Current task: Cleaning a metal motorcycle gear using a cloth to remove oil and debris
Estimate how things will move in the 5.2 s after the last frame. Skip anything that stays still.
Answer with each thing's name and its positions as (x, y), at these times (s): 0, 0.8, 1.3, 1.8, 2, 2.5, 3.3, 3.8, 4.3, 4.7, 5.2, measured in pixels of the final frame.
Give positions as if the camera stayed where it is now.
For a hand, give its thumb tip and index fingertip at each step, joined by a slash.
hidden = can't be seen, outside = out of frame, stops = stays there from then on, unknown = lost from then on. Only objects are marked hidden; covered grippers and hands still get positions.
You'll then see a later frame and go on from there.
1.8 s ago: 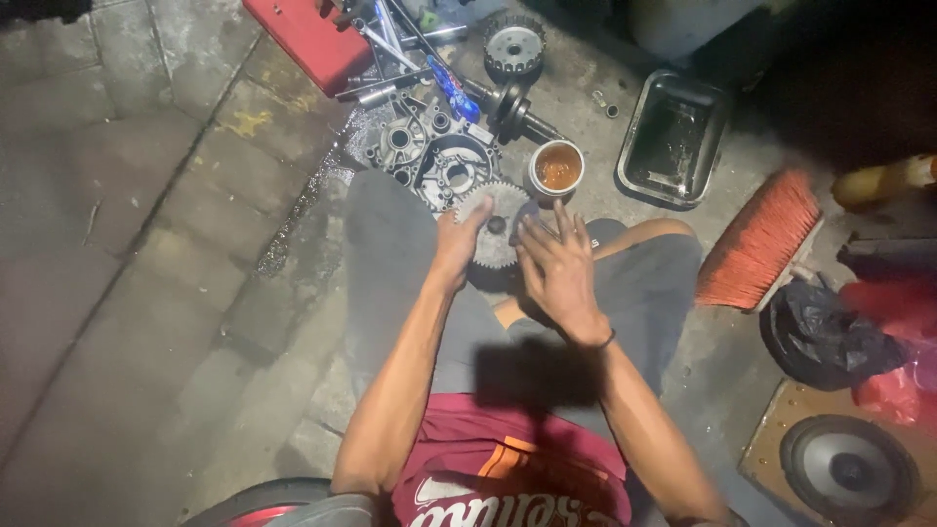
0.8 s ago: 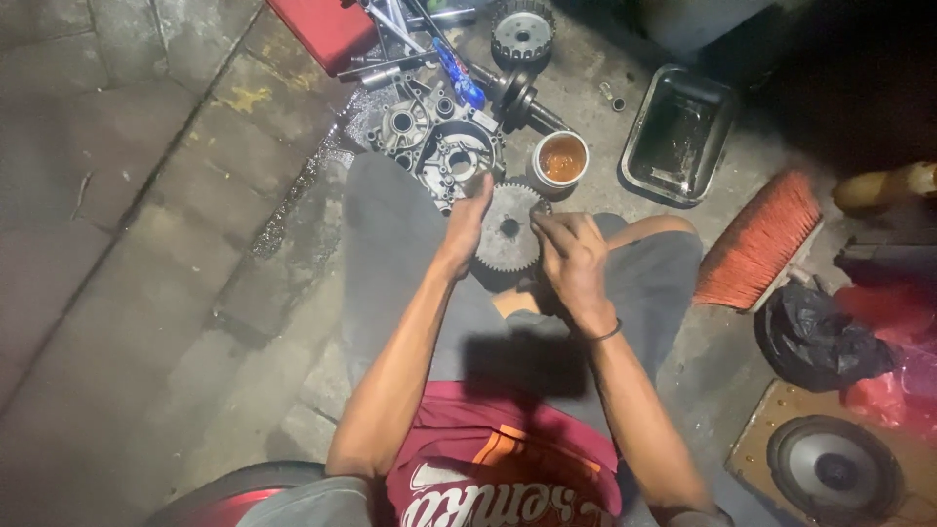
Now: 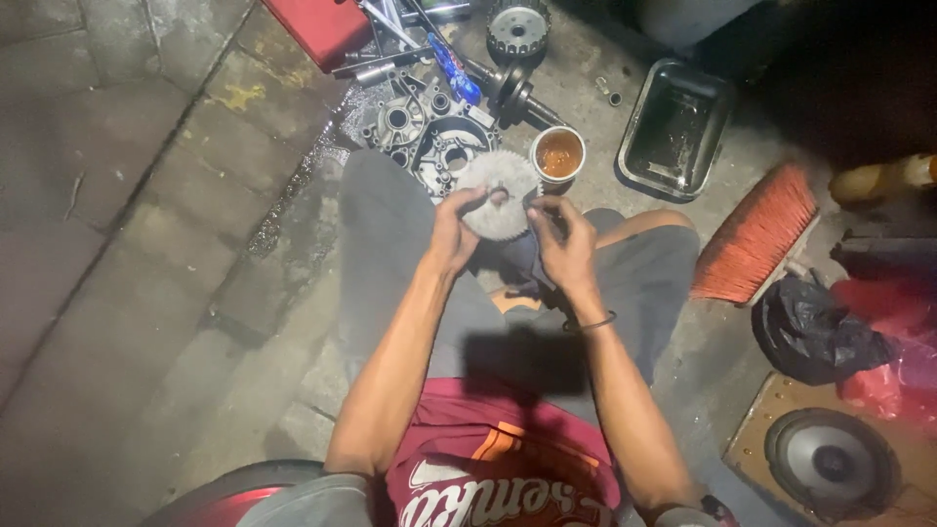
dark blue cloth: (527, 263) (518, 275) (523, 271) (511, 267) (515, 266) (509, 266) (505, 267) (499, 268) stops
left hand: (481, 185)/(492, 179) (443, 150)/(461, 161) (468, 155)/(468, 166) (472, 156)/(473, 158) (473, 157)/(472, 158) (471, 153)/(468, 159) (458, 150)/(465, 160) (457, 148)/(466, 158) (460, 163)/(474, 167) (456, 168)/(474, 171) (473, 160)/(470, 165)
right hand: (529, 212)/(532, 205) (526, 241)/(505, 225) (528, 234)/(520, 220) (519, 223)/(516, 217) (520, 219)/(517, 213) (522, 220)/(518, 215) (525, 218)/(521, 214) (517, 223)/(513, 217) (516, 222)/(510, 219) (499, 229)/(495, 225) (499, 227)/(499, 224)

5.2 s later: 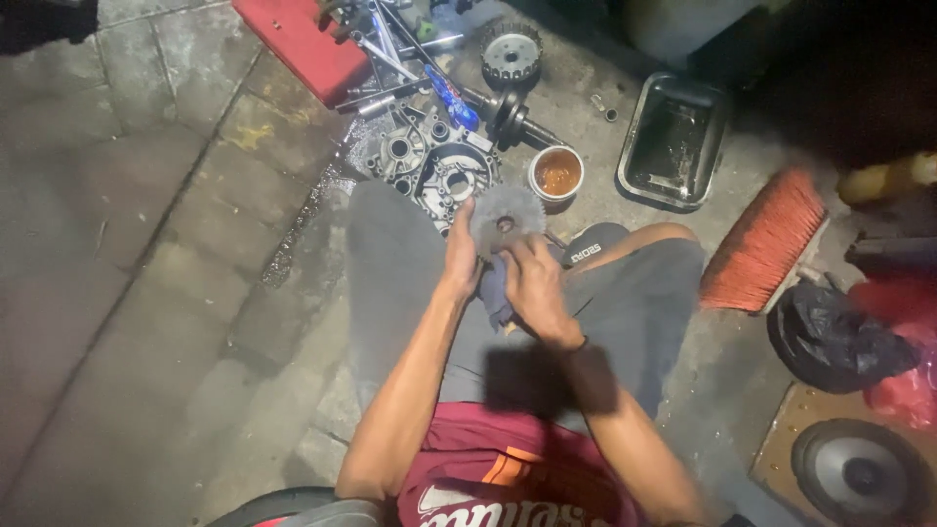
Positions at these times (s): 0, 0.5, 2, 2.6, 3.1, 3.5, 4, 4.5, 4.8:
left hand: (471, 190)/(470, 192) (455, 190)/(462, 194) (448, 196)/(478, 192) (449, 194)/(484, 192) (458, 193)/(490, 193) (457, 203)/(487, 199) (452, 197)/(489, 196) (460, 201)/(491, 197) (456, 198)/(483, 193)
right hand: (500, 252)/(500, 249) (503, 249)/(497, 249) (504, 257)/(494, 252) (515, 246)/(510, 241) (523, 245)/(524, 240) (518, 247)/(510, 240) (502, 255)/(497, 246) (506, 255)/(499, 246) (535, 243)/(532, 237)

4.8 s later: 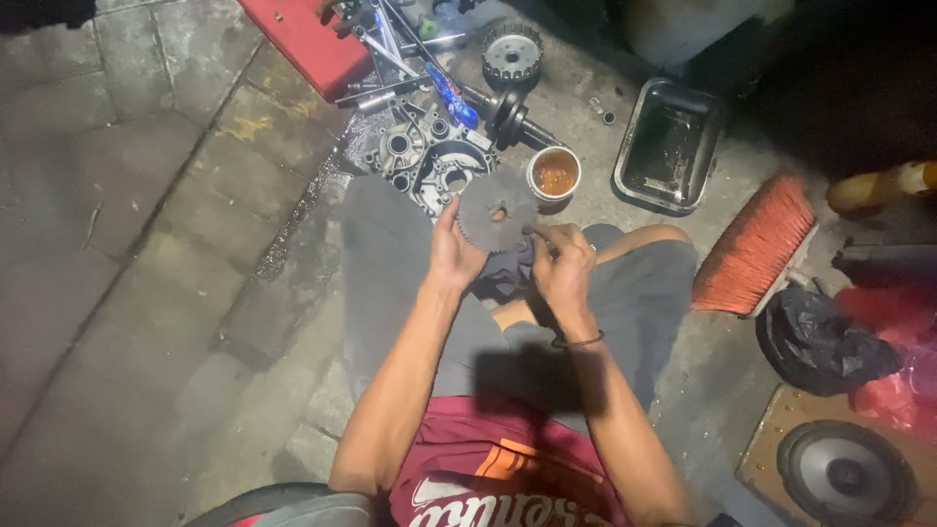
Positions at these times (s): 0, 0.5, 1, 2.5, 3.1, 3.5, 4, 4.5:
flat toothed metal gear: (498, 212) (503, 217) (491, 214) (511, 211) (510, 207) (517, 210) (513, 211) (504, 203)
dark blue cloth: (507, 272) (504, 278) (490, 283) (502, 274) (507, 270) (507, 269) (505, 272) (503, 265)
left hand: (457, 192)/(483, 187) (465, 192)/(494, 197) (444, 190)/(484, 187) (481, 212)/(475, 198) (485, 212)/(472, 199) (504, 230)/(486, 197) (508, 242)/(497, 201) (505, 233)/(487, 190)
right hand: (535, 238)/(533, 231) (517, 244)/(512, 238) (496, 257)/(491, 249) (527, 235)/(523, 228) (540, 226)/(541, 220) (522, 236)/(521, 232) (528, 238)/(525, 234) (518, 241)/(521, 239)

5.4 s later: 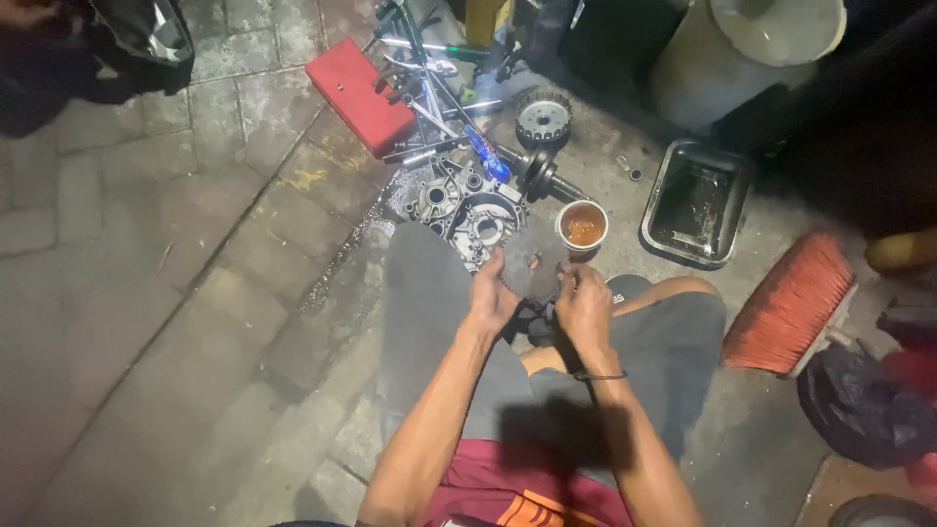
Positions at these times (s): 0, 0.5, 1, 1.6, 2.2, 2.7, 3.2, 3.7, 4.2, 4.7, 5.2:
flat toothed metal gear: (531, 262) (525, 262) (529, 261) (554, 262) (555, 274) (559, 284) (554, 278) (551, 280) stops
left hand: (499, 244)/(514, 242) (486, 250)/(510, 245) (493, 243)/(515, 243) (545, 268)/(545, 260) (566, 297)/(557, 255) (554, 289)/(556, 262) (550, 281)/(552, 261) (548, 280)/(547, 263) (542, 283)/(541, 269) stops
right hand: (565, 277)/(567, 277) (560, 281)/(560, 281) (545, 282)/(549, 282) (545, 279)/(553, 274) (558, 288)/(553, 285) (569, 295)/(566, 296) (564, 294)/(564, 292) (561, 290)/(558, 287) (553, 290)/(553, 291) (552, 297)/(554, 300) (551, 299)/(556, 300)

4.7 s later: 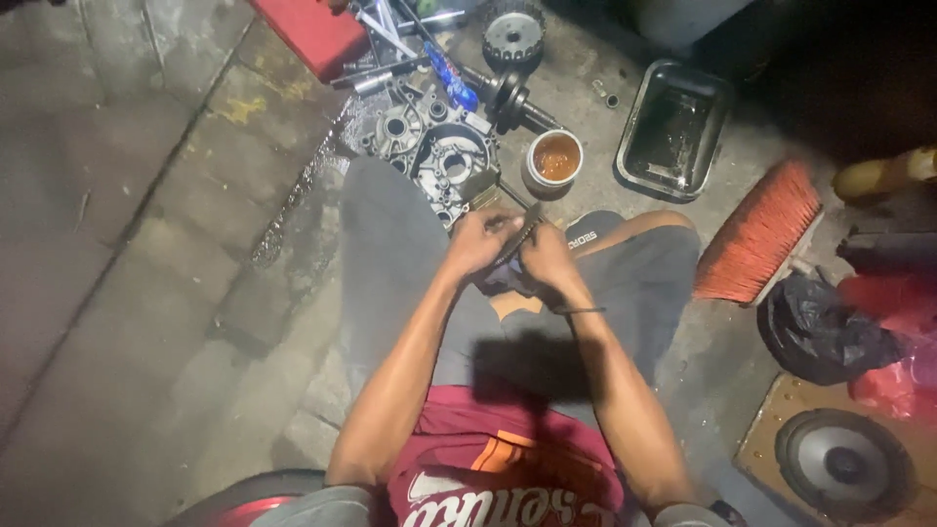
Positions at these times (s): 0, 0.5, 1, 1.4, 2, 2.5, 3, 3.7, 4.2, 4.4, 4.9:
left hand: (521, 225)/(516, 217) (521, 227)/(514, 211) (504, 208)/(505, 198) (512, 215)/(513, 201) (520, 219)/(517, 199) (515, 213)/(515, 201) (517, 222)/(524, 196) (515, 209)/(517, 202) (515, 207)/(516, 201) (512, 208)/(513, 206) (521, 216)/(519, 206)
right hand: (525, 240)/(527, 243) (524, 243)/(529, 243) (518, 217)/(521, 221) (526, 227)/(529, 226) (517, 221)/(527, 226) (526, 223)/(530, 232) (523, 232)/(522, 238) (526, 223)/(526, 231) (521, 225)/(523, 235) (525, 232)/(528, 243) (525, 217)/(528, 230)

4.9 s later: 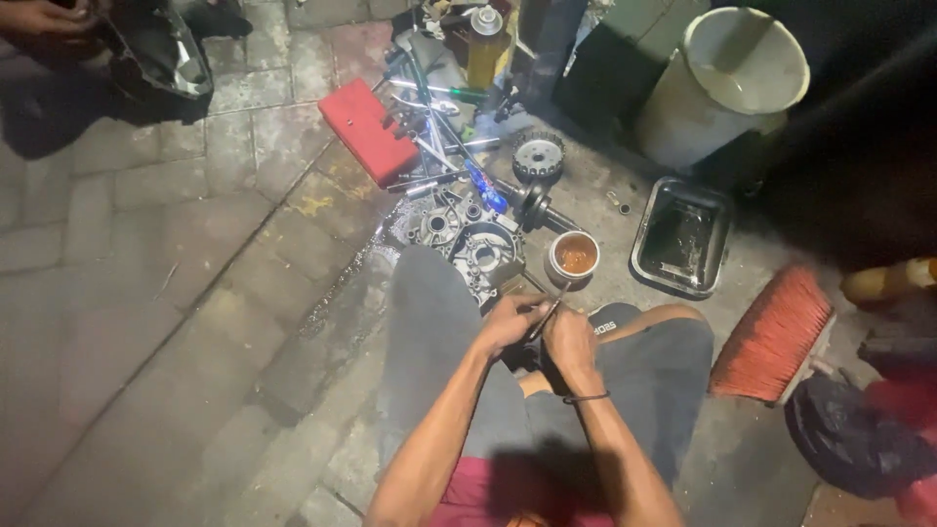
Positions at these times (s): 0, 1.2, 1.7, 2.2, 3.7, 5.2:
right hand: (553, 310)/(556, 322) (553, 314)/(554, 323) (545, 359)/(542, 334) (550, 326)/(544, 332) (542, 317)/(548, 313) (549, 322)/(546, 324)

